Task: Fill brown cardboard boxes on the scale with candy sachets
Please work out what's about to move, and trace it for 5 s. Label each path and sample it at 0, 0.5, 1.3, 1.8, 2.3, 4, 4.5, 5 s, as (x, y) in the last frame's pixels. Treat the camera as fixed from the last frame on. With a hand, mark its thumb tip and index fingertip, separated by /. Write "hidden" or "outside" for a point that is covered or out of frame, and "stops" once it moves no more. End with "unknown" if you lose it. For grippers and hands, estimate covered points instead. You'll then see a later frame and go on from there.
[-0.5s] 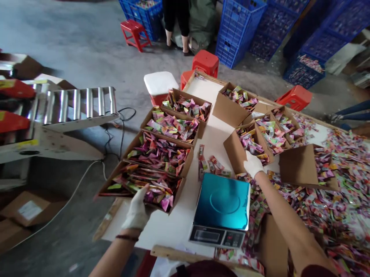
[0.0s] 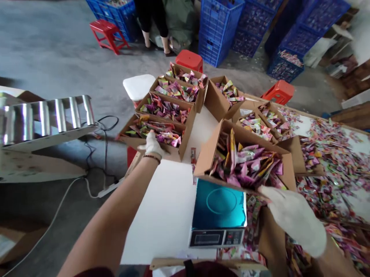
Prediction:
brown cardboard box of candy sachets: (152, 152) (165, 124) stops
brown cardboard box of purple sachets: (164, 126) (176, 98) stops
brown cardboard box of pink and green sachets: (173, 102) (184, 81) stops
brown cardboard box of mixed sachets: (184, 85) (191, 70) stops
labelled cardboard box of candy sachets: (246, 162) (231, 216) (248, 244) (246, 230) (241, 227) stops
right hand: (270, 197)/(255, 191) (253, 251)/(243, 246) (285, 263)/(275, 244) unknown

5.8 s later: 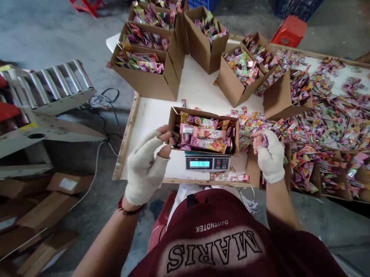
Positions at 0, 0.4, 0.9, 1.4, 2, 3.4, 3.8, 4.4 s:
labelled cardboard box of candy sachets: (203, 132) (203, 132) (203, 132) (194, 136) hidden (139, 91) stops
brown cardboard box of candy sachets: (267, 171) (267, 171) (267, 171) (267, 171) (262, 162) (208, 128) stops
pink candy sachet: (261, 141) (257, 138) (254, 118) (250, 97) hidden hidden hidden hidden
left hand: (169, 148)/(173, 134) (185, 147)/(186, 136) (197, 153)/(200, 149) (184, 149)/(191, 152) unknown
right hand: (257, 141)/(253, 139) (253, 138)/(248, 137) (209, 136)/(203, 132) (245, 111)/(246, 115) (254, 135)/(271, 126) (250, 138)/(253, 130) unknown

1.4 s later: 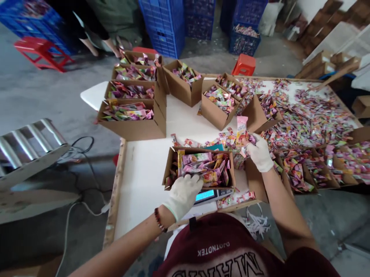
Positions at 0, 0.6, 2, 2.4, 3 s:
labelled cardboard box of candy sachets: (199, 168) hidden (133, 138) stops
brown cardboard box of candy sachets: (267, 177) (264, 176) (213, 159) stops
right hand: (241, 139)/(242, 140) (251, 153)/(262, 142) (250, 158)/(250, 150) unknown

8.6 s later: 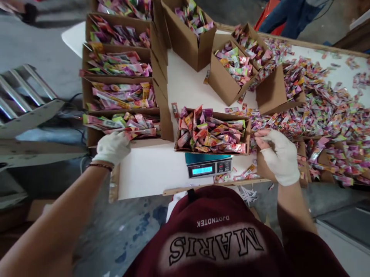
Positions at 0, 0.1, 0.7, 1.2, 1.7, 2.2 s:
small bunch of pink sachets: hidden hidden (220, 123) (274, 115) hidden hidden
red and orange candy sachets: hidden hidden hidden hidden (208, 133) (304, 114)
right hand: (259, 142)/(257, 135) (250, 140)/(247, 133) (227, 130)/(220, 127) (282, 127)/(292, 110) (215, 138)/(211, 136) (288, 124)/(290, 119)

